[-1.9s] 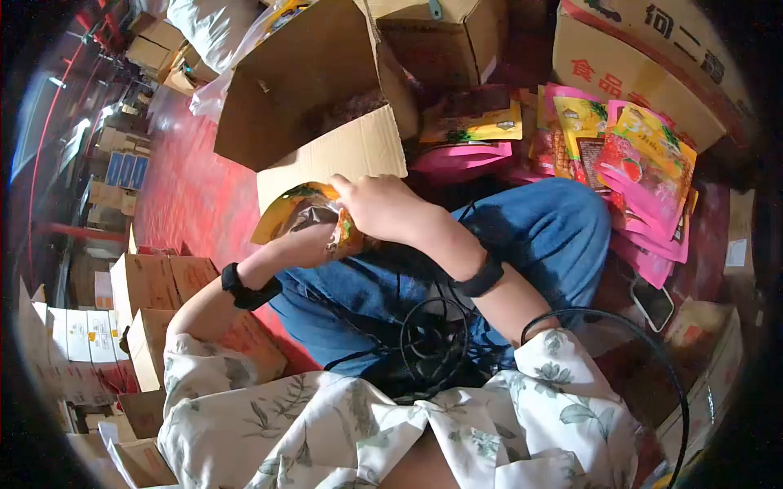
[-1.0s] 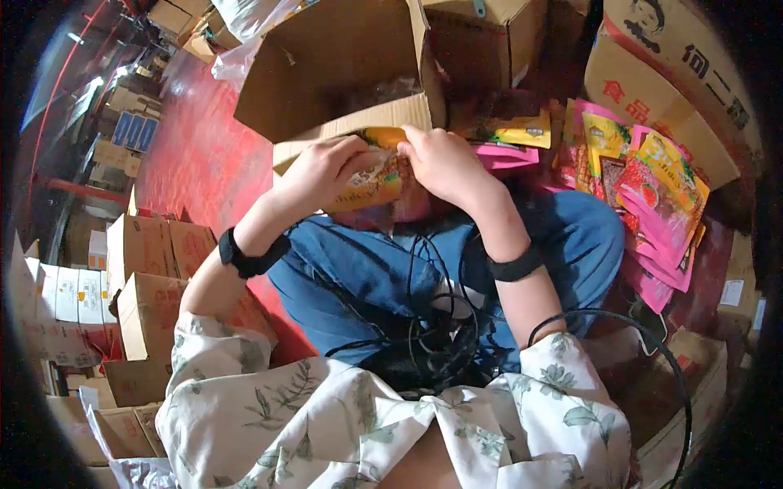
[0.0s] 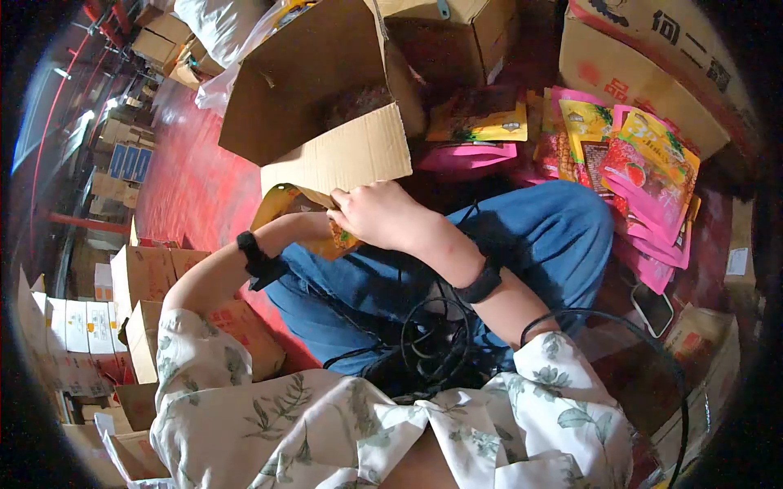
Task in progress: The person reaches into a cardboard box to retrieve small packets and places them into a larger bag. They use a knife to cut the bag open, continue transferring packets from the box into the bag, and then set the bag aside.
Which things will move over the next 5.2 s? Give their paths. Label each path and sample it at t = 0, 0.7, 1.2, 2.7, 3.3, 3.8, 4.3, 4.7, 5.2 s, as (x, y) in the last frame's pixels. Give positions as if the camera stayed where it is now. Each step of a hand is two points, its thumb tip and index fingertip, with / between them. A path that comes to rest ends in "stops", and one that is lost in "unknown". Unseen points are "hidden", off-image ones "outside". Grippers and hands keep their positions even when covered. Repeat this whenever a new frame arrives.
yellow and pink candy pouch: (312, 222) (344, 197) (415, 122) (468, 110) stops
yellow and pink candy pouch: (648, 171) (648, 171) (648, 171) (649, 164) (525, 57) (360, 169) (358, 179) (378, 180) (379, 180)
knife with light blue handle: (442, 7) (442, 7) (442, 7) (442, 7) (442, 7) (442, 7) (442, 7) outside outside
left hand: (353, 232)/(363, 225) (237, 102)/(247, 104) (330, 179)/(325, 131) (407, 199)/(430, 189) (370, 203)/(365, 147) (314, 171)/(318, 166) (307, 173)/(313, 167) (338, 163)/(334, 156) (322, 157)/(325, 161)
right hand: (334, 214)/(347, 202) (366, 173)/(378, 171) (485, 59)/(475, 71) (679, 186)/(683, 191) (631, 134)/(636, 126) (452, 75)/(452, 74) (444, 15)/(446, 11) outside outside

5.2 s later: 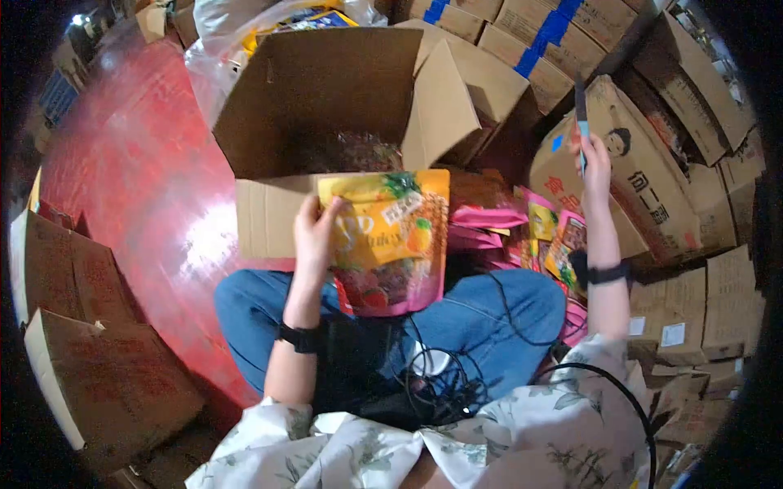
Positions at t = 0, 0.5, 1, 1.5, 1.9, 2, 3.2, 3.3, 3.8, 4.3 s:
yellow and pink candy pouch: (387, 241) (385, 247) (376, 252) (377, 253) (376, 254) (376, 254) (382, 249) (385, 248) stops
knife with light blue handle: (581, 116) (391, 217) (356, 222) (351, 239) (353, 239) (353, 239) (466, 224) (475, 224) (538, 201) (513, 94)
left hand: (339, 201)/(336, 205) (327, 203)/(325, 201) (325, 205)/(320, 205) (324, 205)/(319, 206) unknown
right hand: (583, 137)/(577, 134) (438, 231)/(417, 218) (389, 234)/(365, 217) (381, 241)/(369, 223) (384, 244)/(369, 227) (385, 243)/(368, 225) (488, 242)/(469, 224) (495, 244)/(475, 225) (553, 214)/(543, 190) (516, 102)/(520, 85)

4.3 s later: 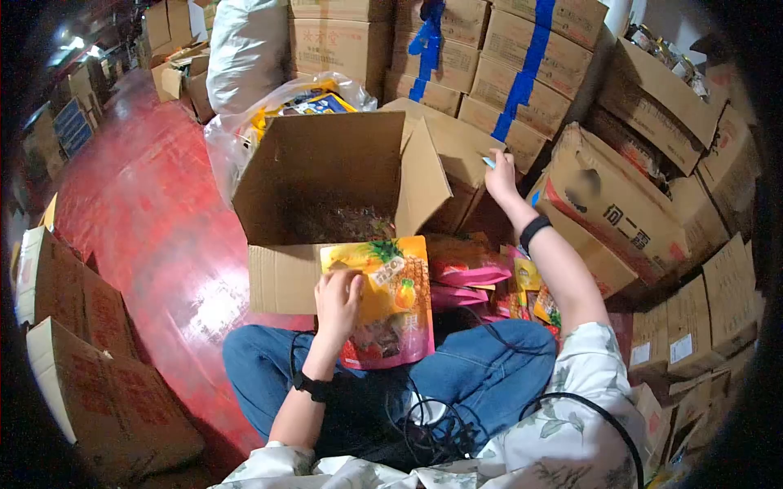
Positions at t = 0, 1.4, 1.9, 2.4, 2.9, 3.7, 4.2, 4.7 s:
yellow and pink candy pouch: (382, 302) (381, 310) (383, 309) (392, 306) (400, 308) (371, 319) (380, 313) (384, 313)
knife with light blue handle: (487, 160) (466, 161) stops
handful of small wrapped candies: hidden hidden (386, 306) (391, 168) hidden hidden hidden hidden
left hand: (359, 280)/(357, 275) (365, 305)/(364, 308) (364, 291)/(361, 291) (379, 307)/(371, 303) (385, 307)/(381, 306) (373, 351)/(373, 349) (369, 337)/(360, 330) (358, 195)/(353, 184)
right hand: (489, 167)/(491, 151) (393, 316)/(385, 309) (398, 305)/(385, 304) (381, 180)/(378, 136) (430, 290)/(428, 269) (412, 304)/(411, 299) (421, 297)/(421, 296) (431, 285)/(432, 276)

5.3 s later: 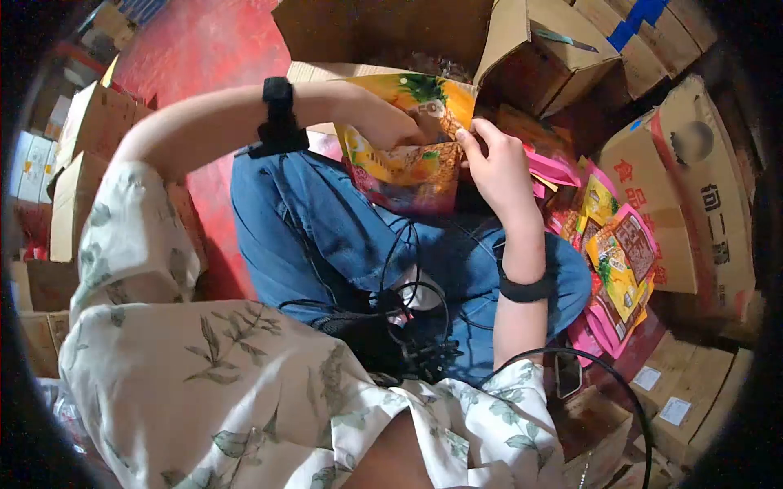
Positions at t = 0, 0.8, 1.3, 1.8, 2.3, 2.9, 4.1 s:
yellow and pink candy pouch: (406, 147) (398, 146) (398, 142) (418, 145) (406, 151) (406, 142) (384, 140)
handful of small wrapped candies: hidden (351, 94) (391, 15) hidden hidden hidden hidden
left hand: (396, 152)/(418, 153) (361, 113)/(367, 99) (389, 27)/outside (394, 159)/(409, 148) (384, 189)/(398, 177) (374, 153)/(387, 145) (394, 146)/(408, 148)
right hand: (462, 133)/(469, 138) (461, 137)/(469, 146) (471, 140)/(471, 135) (460, 138)/(466, 137) (443, 145)/(444, 141) (448, 142)/(452, 142) (427, 149)/(436, 151)

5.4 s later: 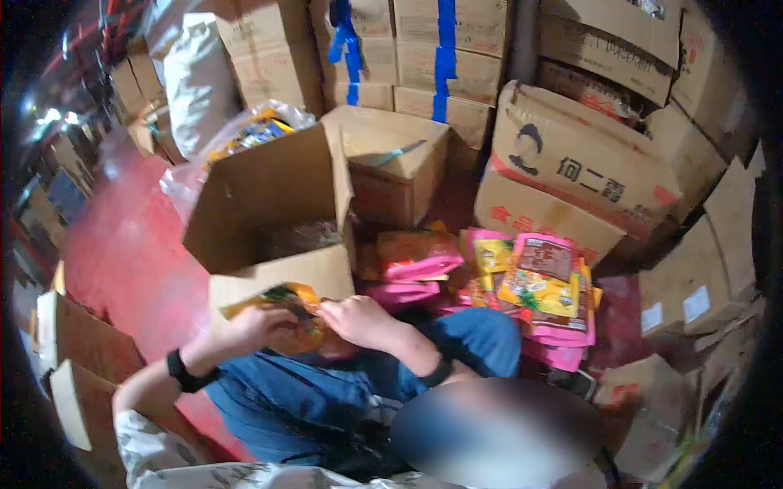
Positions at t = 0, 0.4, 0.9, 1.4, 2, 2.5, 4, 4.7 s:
handful of small wrapped candies: (291, 330) (248, 233) hidden hidden hidden hidden hidden hidden
left hand: (290, 336)/(296, 322) (257, 232)/(258, 227) (272, 311)/(279, 299) (298, 340)/(309, 337) (236, 303)/(239, 293) (289, 314)/(289, 301) (303, 341)/(306, 330) (261, 268)/(259, 251)
right hand: (321, 315)/(329, 313) (326, 310)/(333, 308) (325, 305)/(333, 304) (307, 333)/(317, 332) (320, 316)/(334, 319) (333, 309)/(343, 312) (318, 325)/(321, 317) (334, 312)/(339, 307)

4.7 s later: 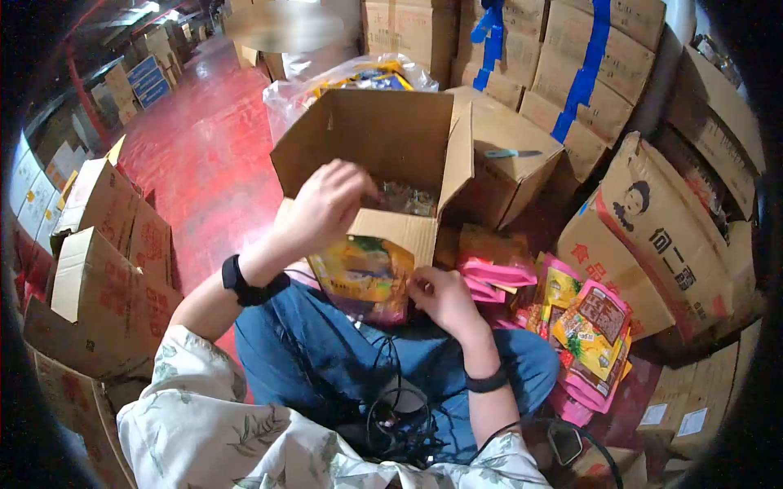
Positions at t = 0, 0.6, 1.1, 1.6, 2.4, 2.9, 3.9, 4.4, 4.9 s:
yellow and pink candy pouch: (366, 278) (371, 274) (345, 295) (356, 293) (340, 262) (365, 278) (378, 282) (337, 291) (353, 283)
left hand: (361, 211)/(367, 193) (362, 291)/(374, 277) (383, 315)/(384, 305) (373, 264)/(394, 270) (341, 288)/(344, 273) (358, 297)/(362, 294) (375, 248)/(378, 242) (363, 319)/(363, 315) (376, 312)/(376, 305)
right hand: (412, 284)/(417, 280) (405, 281)/(412, 281) (393, 301)/(397, 299) (379, 335)/(384, 264) (402, 311)/(405, 310) (408, 294)/(410, 284) (425, 291)/(428, 294) (398, 320)/(393, 316) (406, 317)/(405, 317)

